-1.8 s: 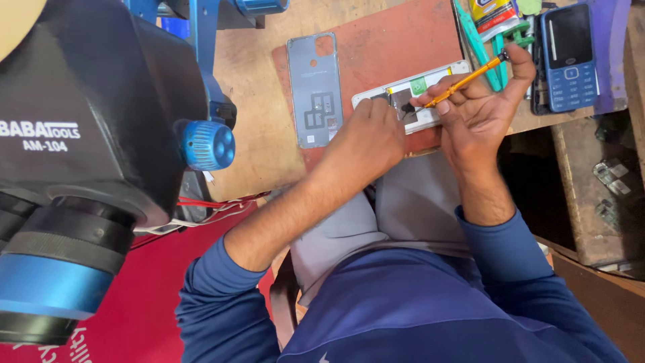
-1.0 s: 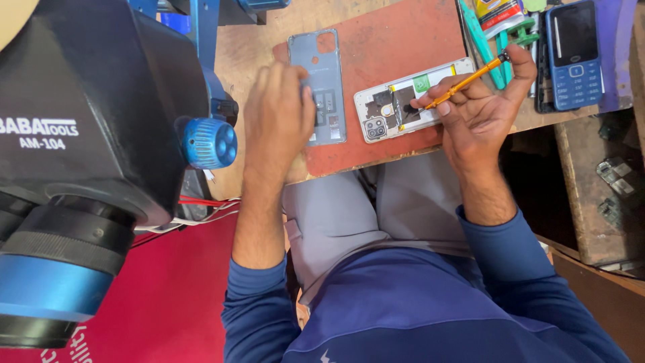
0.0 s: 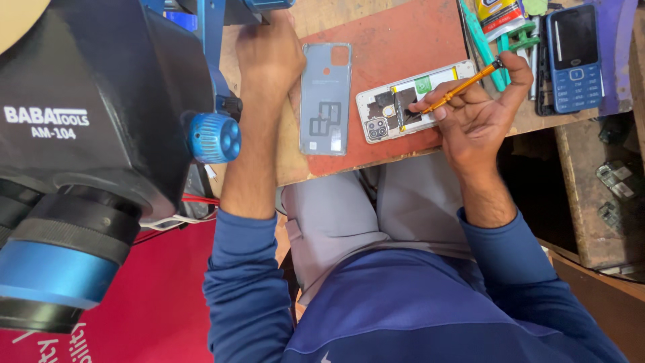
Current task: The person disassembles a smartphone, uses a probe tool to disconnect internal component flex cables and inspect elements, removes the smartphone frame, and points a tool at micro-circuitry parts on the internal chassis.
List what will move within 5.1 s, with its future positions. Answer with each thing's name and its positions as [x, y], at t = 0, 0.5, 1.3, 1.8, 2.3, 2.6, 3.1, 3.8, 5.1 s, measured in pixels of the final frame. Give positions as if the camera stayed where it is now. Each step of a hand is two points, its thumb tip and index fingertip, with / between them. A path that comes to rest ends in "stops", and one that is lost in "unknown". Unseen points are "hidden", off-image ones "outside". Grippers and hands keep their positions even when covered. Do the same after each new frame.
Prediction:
orange precision screwdriver: [460, 89] [461, 89] [570, 85] [500, 65] [475, 98] [459, 105] [432, 115] [431, 111] [412, 163]
opened white smartphone: [416, 102] [416, 102] [422, 101] [402, 84] [392, 85] stops
grey phone back cover: [326, 99] [305, 87] stops
left hand: [291, 16]/[282, 12] [315, 103]/[318, 90] [414, 149]/[396, 84] [399, 129]/[377, 84] [412, 155]/[395, 91] [411, 152]/[399, 117] [412, 150]/[401, 118] [411, 149]/[399, 118] [402, 149]/[397, 119]
right hand: [437, 103]/[504, 53] [438, 103]/[505, 54] [521, 107]/[637, 83] [483, 79]/[567, 46] [452, 111]/[518, 82] [443, 119]/[492, 92] [420, 132]/[443, 112] [414, 128]/[443, 100] [422, 128]/[429, 101]

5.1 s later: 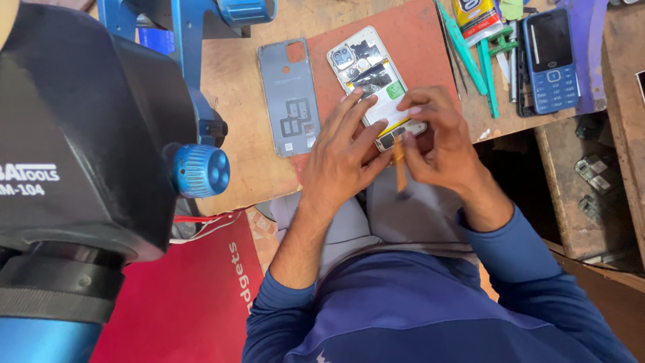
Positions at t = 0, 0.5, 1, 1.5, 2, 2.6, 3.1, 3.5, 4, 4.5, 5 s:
left hand: [389, 153]/[383, 123] [361, 151]/[368, 133] [339, 183]/[343, 173] [357, 225]/[356, 221] [296, 205]/[282, 206] [258, 238]/[239, 250] [284, 231]/[270, 239] [289, 228]/[274, 235] [293, 221]/[277, 225] [317, 204]/[302, 204] [360, 183]/[346, 176]
right hand: [407, 131]/[414, 105] [444, 131]/[452, 123] [514, 159]/[519, 159] [478, 184]/[470, 174] [434, 164]/[433, 161] [424, 130]/[424, 129] [419, 108]/[421, 109] [426, 102]/[427, 104] [416, 102]/[417, 103] [427, 121]/[427, 122] [442, 182]/[444, 185]

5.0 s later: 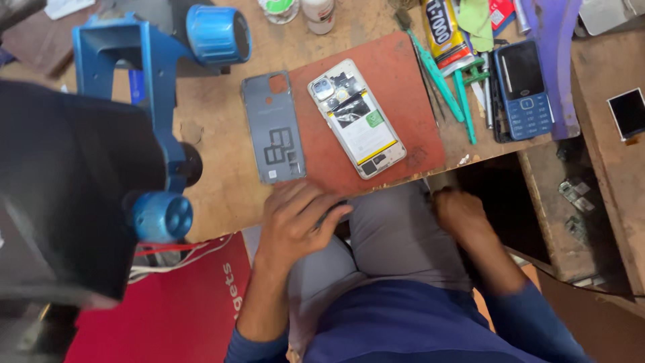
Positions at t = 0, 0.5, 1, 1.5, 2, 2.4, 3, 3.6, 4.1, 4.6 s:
orange precision screwdriver: hidden [473, 148] [448, 119] [434, 123] [422, 127] [415, 127] [416, 125] [427, 118] [437, 112] [391, 140]
left hand: [347, 206]/[332, 200] [379, 150]/[380, 147] [385, 140]/[377, 127] [274, 135]/[265, 134] [279, 141]/[275, 126] [400, 175]/[389, 136] [394, 164]/[389, 141] [398, 160]/[387, 140] [391, 147]/[384, 139] [293, 145]/[289, 136]
right hand: [435, 201]/[437, 203] [459, 141]/[487, 118] [437, 127]/[469, 107] [418, 131]/[458, 115] [414, 137]/[437, 122] [408, 136]/[427, 111] [412, 139]/[437, 109] [422, 127]/[451, 100] [420, 127]/[475, 94] [380, 152]/[411, 123]

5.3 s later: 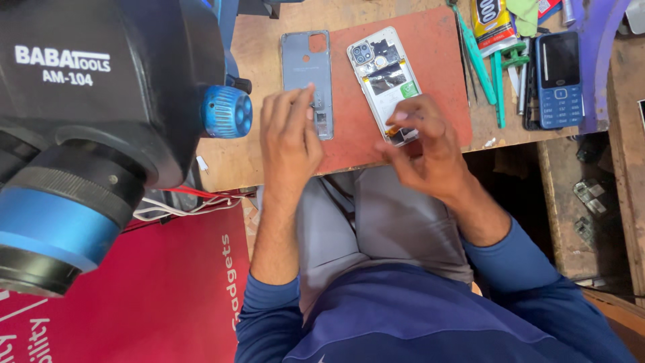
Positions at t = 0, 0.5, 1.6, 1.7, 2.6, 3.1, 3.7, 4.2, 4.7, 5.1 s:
orange precision screwdriver: [396, 127] [394, 128] [404, 118] [397, 129] [447, 105] [434, 123] [422, 123] [420, 132] [421, 126] [412, 136]
left hand: [307, 113]/[311, 86] [382, 151]/[353, 100] [382, 153]/[354, 106] [385, 152]/[355, 104] [385, 139]/[378, 139] [341, 117]/[333, 112] [315, 103]/[308, 99] [320, 112]/[323, 100] [399, 158]/[382, 117] [393, 150]/[383, 119]
right hand: [387, 134]/[399, 112] [391, 138]/[398, 111] [389, 135]/[411, 98] [392, 138]/[410, 105] [430, 122]/[487, 85] [420, 133]/[461, 109] [418, 134]/[442, 113] [404, 148]/[437, 125] [414, 139]/[436, 115] [410, 147]/[425, 126]

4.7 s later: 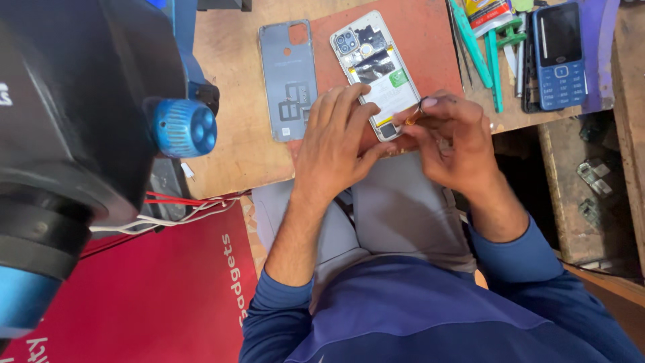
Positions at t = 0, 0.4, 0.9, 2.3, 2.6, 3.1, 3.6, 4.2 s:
orange precision screwdriver: [414, 115] [405, 126] [412, 118] [418, 117] [429, 103] [432, 96] [425, 107] [419, 116]
left hand: [394, 149]/[373, 108] [388, 141]/[375, 109] [387, 142]/[375, 110] [293, 103]/[292, 94] [300, 110]/[300, 88] [409, 138]/[390, 98] [400, 135]/[386, 106] [399, 134]/[386, 108]
right hand: [408, 128]/[429, 103] [404, 137]/[419, 116] [407, 126]/[426, 103] [411, 127]/[441, 108] [415, 118]/[446, 92] [415, 108]/[450, 83] [412, 125]/[444, 96] [413, 127]/[439, 103]

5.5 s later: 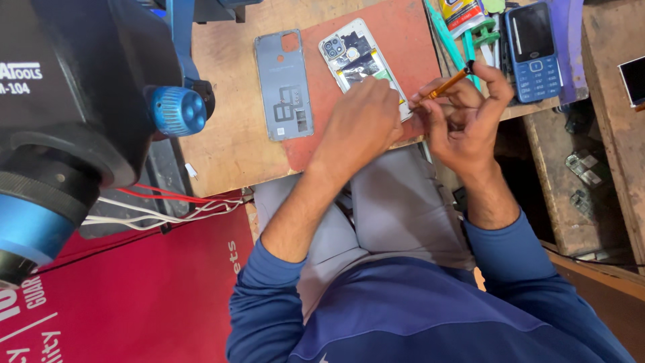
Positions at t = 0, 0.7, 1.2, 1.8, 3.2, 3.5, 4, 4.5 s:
orange precision screwdriver: [444, 87] [417, 104] [429, 90] [429, 91] [416, 108] [414, 111] [415, 110] [401, 116]
left hand: [395, 116]/[388, 108] [293, 101]/[290, 97] [377, 135]/[367, 113] [393, 138]/[385, 119] [296, 116]/[294, 105] [297, 117]/[296, 105] [292, 114]/[294, 90] [384, 148]/[373, 98]
right hand: [427, 102]/[474, 72] [415, 116]/[433, 95] [413, 104]/[443, 77] [413, 108]/[443, 77] [409, 122]/[434, 96] [406, 123]/[430, 99] [399, 116]/[429, 88] [401, 128]/[411, 104]

